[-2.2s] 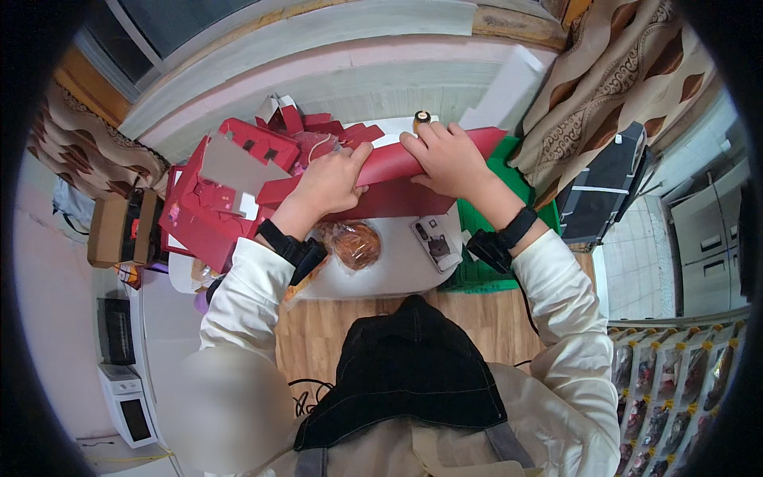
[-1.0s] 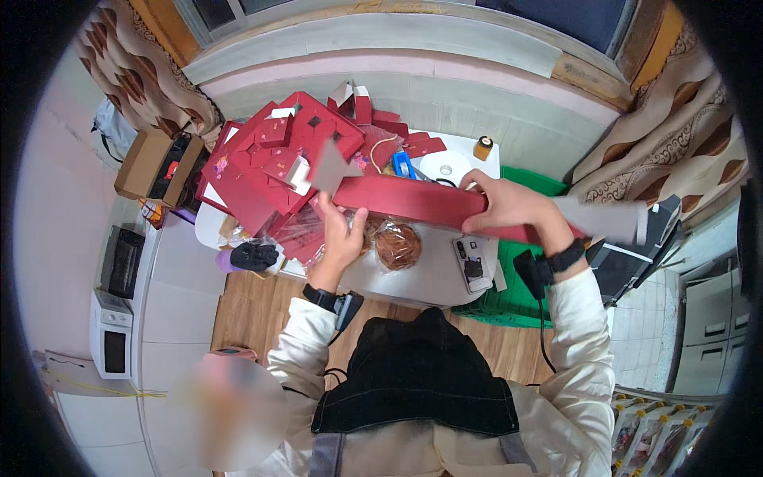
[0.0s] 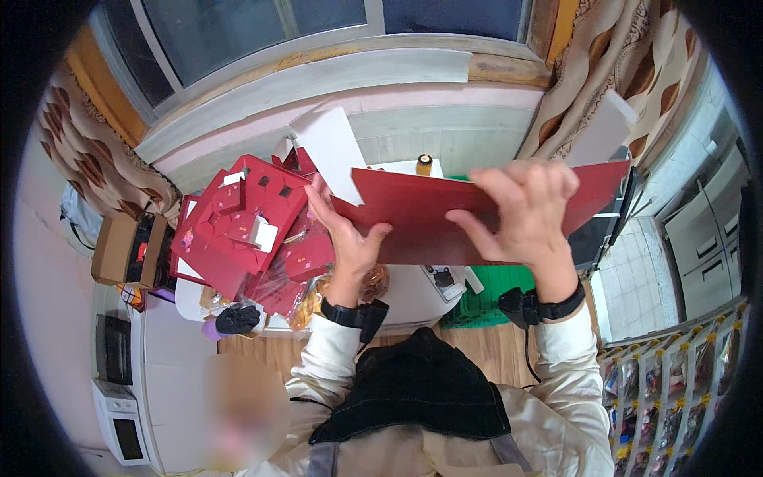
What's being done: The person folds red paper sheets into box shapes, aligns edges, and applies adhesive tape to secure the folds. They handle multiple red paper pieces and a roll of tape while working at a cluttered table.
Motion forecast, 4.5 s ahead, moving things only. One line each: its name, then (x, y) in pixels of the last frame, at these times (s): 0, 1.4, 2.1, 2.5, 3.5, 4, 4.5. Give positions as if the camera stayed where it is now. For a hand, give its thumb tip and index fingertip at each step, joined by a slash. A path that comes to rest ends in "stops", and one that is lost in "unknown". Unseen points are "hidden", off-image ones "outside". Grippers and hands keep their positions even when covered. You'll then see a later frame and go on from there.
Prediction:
large red cardboard box blank: (447, 215) (456, 201) (440, 263) (437, 275) (435, 286) (439, 349) (442, 359)
left hand: (394, 226)/(307, 182) (346, 247)/(335, 203) (323, 294)/(298, 247) (323, 278)/(324, 250) (326, 292)/(307, 253) (351, 386)/(363, 360) (392, 367)/(400, 347)
right hand: (461, 209)/(472, 174) (575, 224)/(568, 176) (596, 263)/(577, 236) (584, 258)/(568, 233) (572, 276)/(559, 252) (563, 315)/(541, 304) (507, 382)/(510, 372)

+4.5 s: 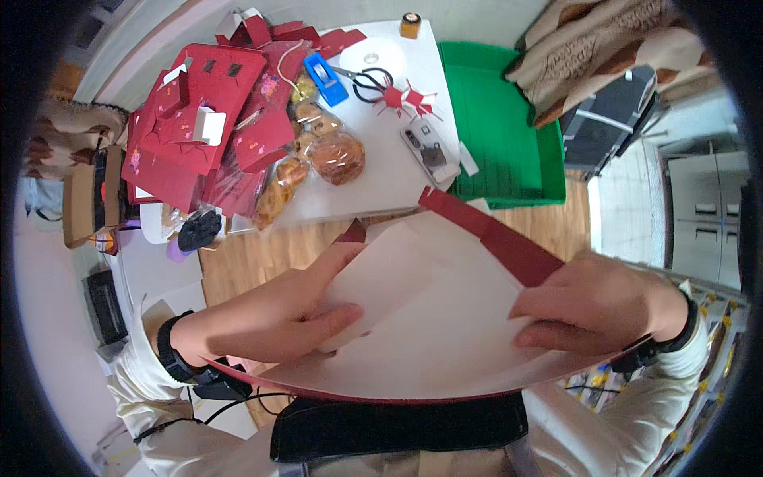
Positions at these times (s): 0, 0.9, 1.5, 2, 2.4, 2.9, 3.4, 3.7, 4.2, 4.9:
large red cardboard box blank: (435, 298) (459, 285) (442, 283) (429, 282) (429, 278) (425, 270) (442, 249) (436, 203) (409, 184) (504, 32)
left hand: (361, 310)/(373, 271) (426, 325)/(438, 311) (428, 347)/(434, 344) (436, 347)/(443, 351) (453, 340)/(427, 347) (439, 326)/(437, 307) (265, 275)/(317, 232) (328, 267)/(314, 202) (256, 218)/(259, 176) (101, 72)/outside
right hand: (527, 347)/(531, 327) (482, 352)/(495, 333) (477, 360)/(491, 344) (474, 326)/(492, 319) (507, 358)/(481, 300) (595, 345)/(560, 232) (585, 237)/(563, 221) (612, 199)/(576, 180) (580, 178)/(562, 151) unknown

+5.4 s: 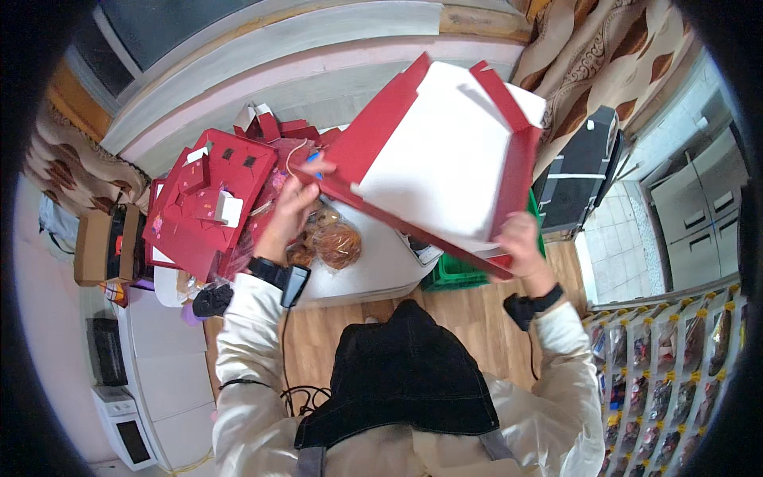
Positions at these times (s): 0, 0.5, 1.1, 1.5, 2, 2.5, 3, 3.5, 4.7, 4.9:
large red cardboard box blank: (435, 161) (413, 223) (415, 216) (419, 207) (419, 200) (418, 203) (482, 157) (444, 195) (369, 242) (359, 240)
left hand: (311, 190)/(322, 167) (323, 263)/(342, 230) (354, 242)/(353, 238) (375, 236)/(378, 231) (343, 216)/(359, 195) (341, 215)/(360, 210) (374, 85)/(376, 80) (324, 144)/(325, 136) (273, 241)/(286, 238) (283, 247)/(295, 240)
right hand: (484, 275)/(494, 237) (451, 299)/(441, 283) (446, 289)/(434, 278) (440, 267)/(436, 260) (433, 263)/(429, 259) (492, 253)/(488, 245) (631, 289)/(615, 251) (570, 329)/(571, 290) (529, 318)/(491, 271) (520, 326)/(481, 285)

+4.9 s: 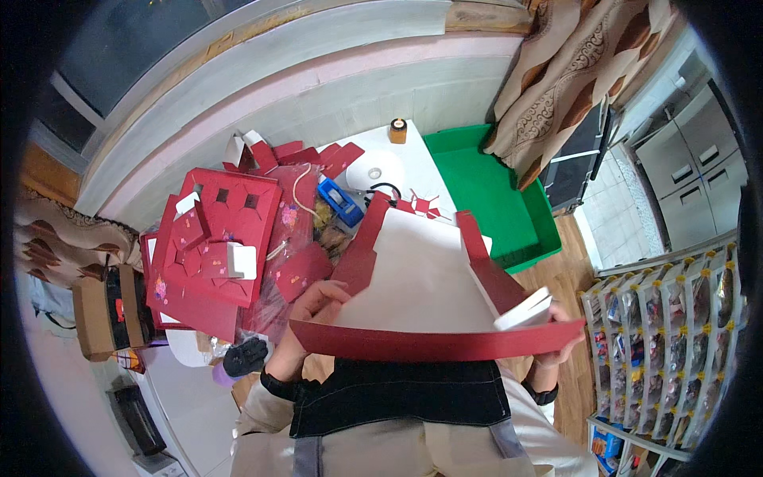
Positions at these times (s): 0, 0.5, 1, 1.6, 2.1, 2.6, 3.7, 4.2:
large red cardboard box blank: (423, 286) (526, 261) (592, 286) (579, 319) (575, 310) (547, 176) (437, 288) (434, 310)
round bread in clear wrapper: (371, 271) (371, 271) (378, 261) (377, 126) (417, 154) stops
left hand: (337, 307)/(344, 293) (356, 270)/(345, 240) (387, 271)/(377, 229) (384, 141)/(386, 111) (405, 253)/(418, 218) (427, 218)/(374, 145) (283, 311)/(290, 285) (358, 308)/(367, 299)
right hand: (582, 338)/(541, 303) (664, 326)/(647, 307) (685, 353)/(676, 338) (677, 377)/(671, 366) (701, 347)/(695, 339) (705, 231)/(701, 223) (584, 286)/(551, 254) (528, 322)/(504, 311)

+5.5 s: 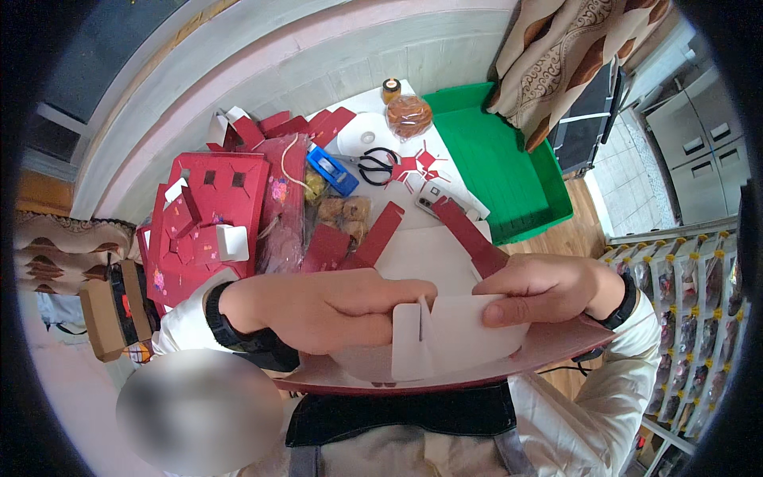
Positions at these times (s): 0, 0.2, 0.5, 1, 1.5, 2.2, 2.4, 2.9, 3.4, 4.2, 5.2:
large red cardboard box blank: (429, 280) (424, 283) (430, 284) (460, 287) (468, 293) (470, 298) (424, 303) (422, 258) (447, 236) (444, 261) (431, 336)
left hand: (407, 332)/(420, 328) (403, 345)/(412, 341) (420, 309)/(376, 331) (424, 328)/(429, 325) (415, 328)/(408, 330) (457, 319)/(460, 312) (344, 219)/(386, 214) (327, 306)/(317, 241) (320, 245)/(317, 195) (307, 273)/(315, 228) (381, 319)/(385, 307)
right hand: (482, 316)/(478, 327) (482, 321)/(490, 328) (510, 298)/(505, 299) (515, 300)/(502, 302) (575, 317)/(543, 310) (571, 305)/(564, 322) (587, 304)/(572, 319) (617, 273)/(585, 275) (605, 297)/(595, 250) (571, 279)/(563, 277) (503, 372)/(509, 360)

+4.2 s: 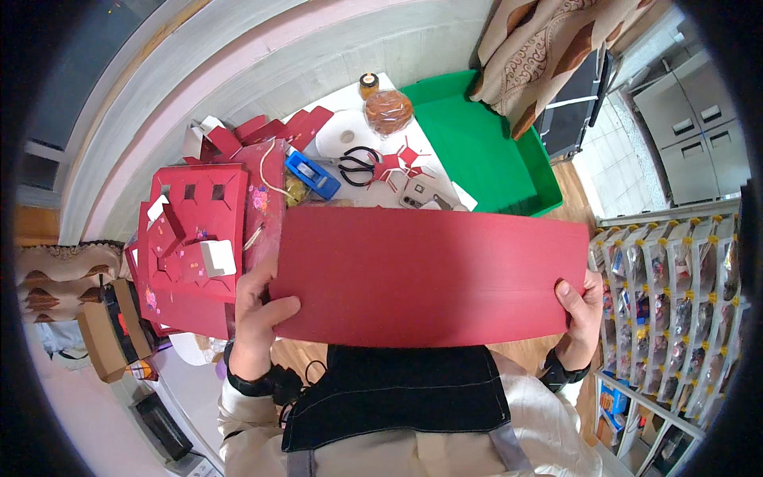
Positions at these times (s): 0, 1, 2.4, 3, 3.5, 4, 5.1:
large red cardboard box blank: (429, 277) (419, 356) (438, 344) (409, 330) (384, 344) (391, 346) (414, 327)
left hand: (292, 297)/(296, 247) (368, 343)/(372, 326) (412, 402)/(434, 384) (443, 380)/(427, 371) (323, 351)/(316, 300) (351, 391)/(362, 371) (362, 405)/(359, 394)
right hand: (562, 287)/(554, 283) (492, 388)/(498, 373) (516, 364)/(538, 350) (552, 379)/(520, 326) (421, 357)/(440, 357) (424, 385)/(446, 381) (424, 367)/(434, 360)

